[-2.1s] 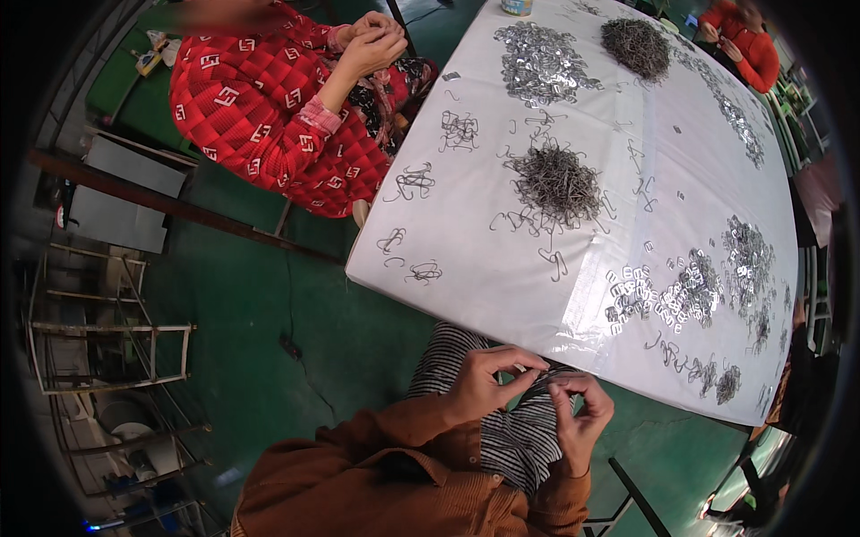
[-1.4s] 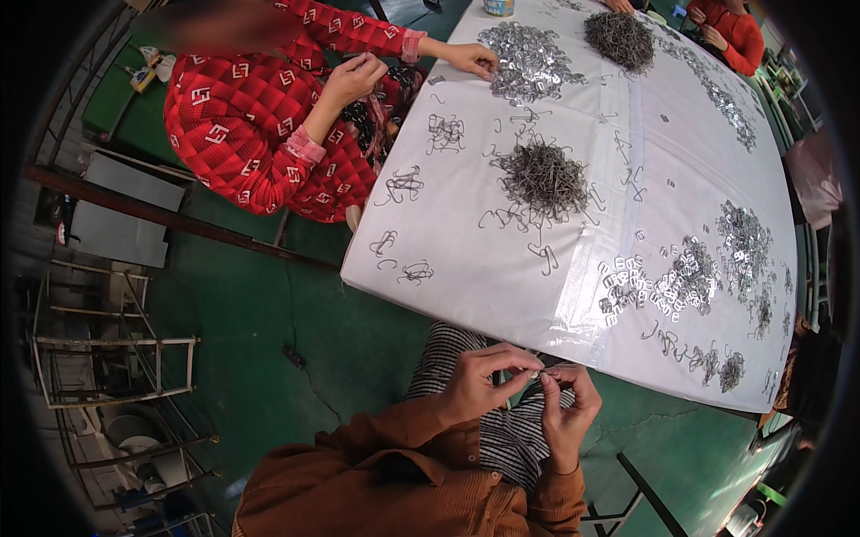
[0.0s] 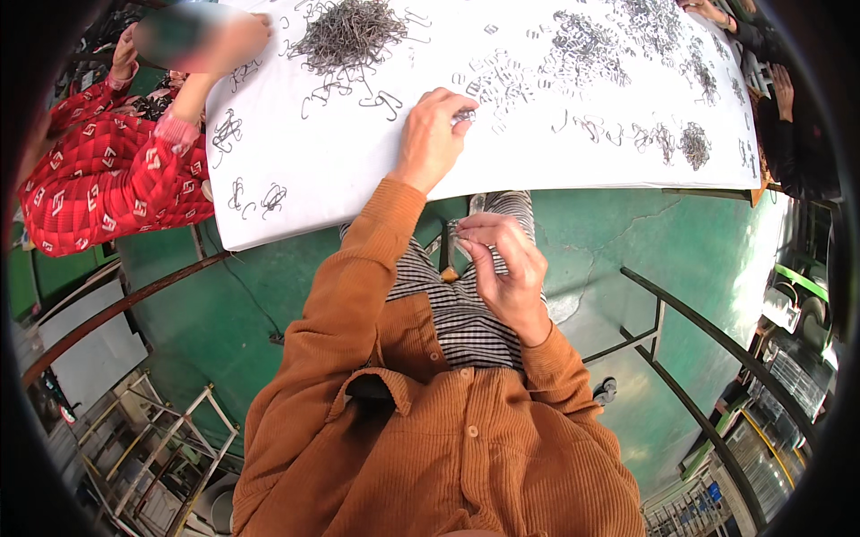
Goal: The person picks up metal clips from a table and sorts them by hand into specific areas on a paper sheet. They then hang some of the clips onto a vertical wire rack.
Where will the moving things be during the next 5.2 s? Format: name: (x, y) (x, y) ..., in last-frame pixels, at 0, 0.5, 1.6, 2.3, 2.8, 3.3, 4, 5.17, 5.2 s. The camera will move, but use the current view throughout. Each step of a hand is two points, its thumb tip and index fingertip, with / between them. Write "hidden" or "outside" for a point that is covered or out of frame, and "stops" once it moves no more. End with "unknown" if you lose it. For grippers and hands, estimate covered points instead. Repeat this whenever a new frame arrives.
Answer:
small flat metal clip: hidden (505, 127) (400, 216) (404, 231) (408, 233) (417, 238) (400, 245) (423, 240) (424, 240)
curved wire hook: (457, 234) (460, 231) (415, 218) hidden hidden hidden hidden hidden hidden
left hand: (469, 121)/(474, 104) (507, 130)/(502, 123) (391, 225)/(389, 210) (396, 241)/(394, 229) (401, 241)/(402, 231) (410, 246)/(411, 235) (390, 254)/(387, 243) (410, 252)/(410, 241) (413, 250)/(414, 239)
right hand: (468, 240)/(472, 237) (469, 237)/(471, 235) (418, 217)/(411, 214) (329, 107)/(316, 93) (341, 114)/(340, 112) (335, 113)/(341, 109) (340, 152)/(343, 144) (397, 90)/(404, 86) (399, 89)/(405, 84)

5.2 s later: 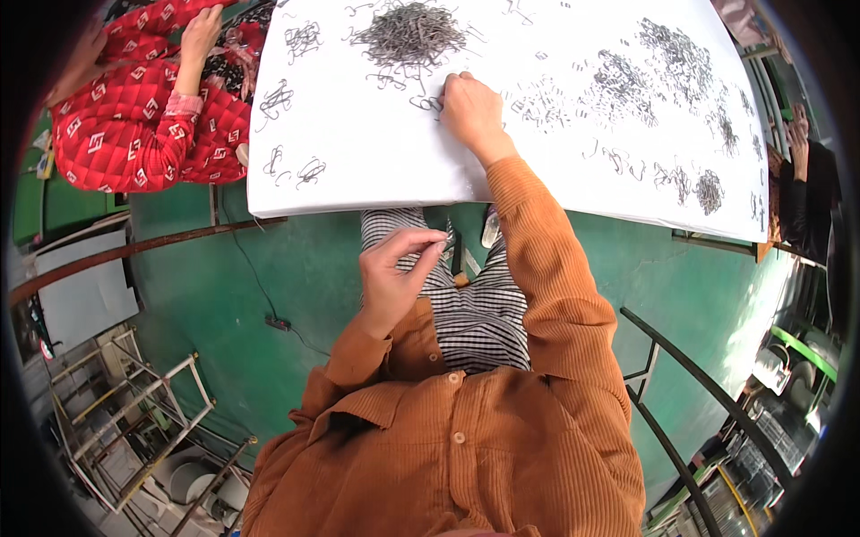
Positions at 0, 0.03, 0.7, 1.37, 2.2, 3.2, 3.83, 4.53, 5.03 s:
small flat metal clip: (447, 239) (449, 239) (442, 227) (498, 128) hidden hidden hidden hidden hidden
small flat metal clip: hidden hidden hidden hidden (506, 108) (445, 239) (450, 252) hidden hidden
curved wire hook: (442, 97) (442, 97) (453, 228) (470, 246) (467, 238) (454, 241) (424, 99) (310, 155) (274, 173)
left hand: (433, 248)/(435, 238) (436, 247)/(439, 236) (437, 237)/(435, 219) (483, 138)/(490, 124) (499, 111)/(498, 104) (434, 245)/(438, 235) (441, 258)/(443, 251) (449, 254)/(451, 247) (438, 260)/(436, 252)
right hand: (444, 97)/(450, 94) (445, 96)/(451, 93) (456, 227)/(458, 223) (472, 248)/(480, 246) (473, 237)/(478, 234) (453, 241)/(453, 237) (432, 98)/(432, 91) (321, 145)/(316, 146) (282, 160)/(278, 162)

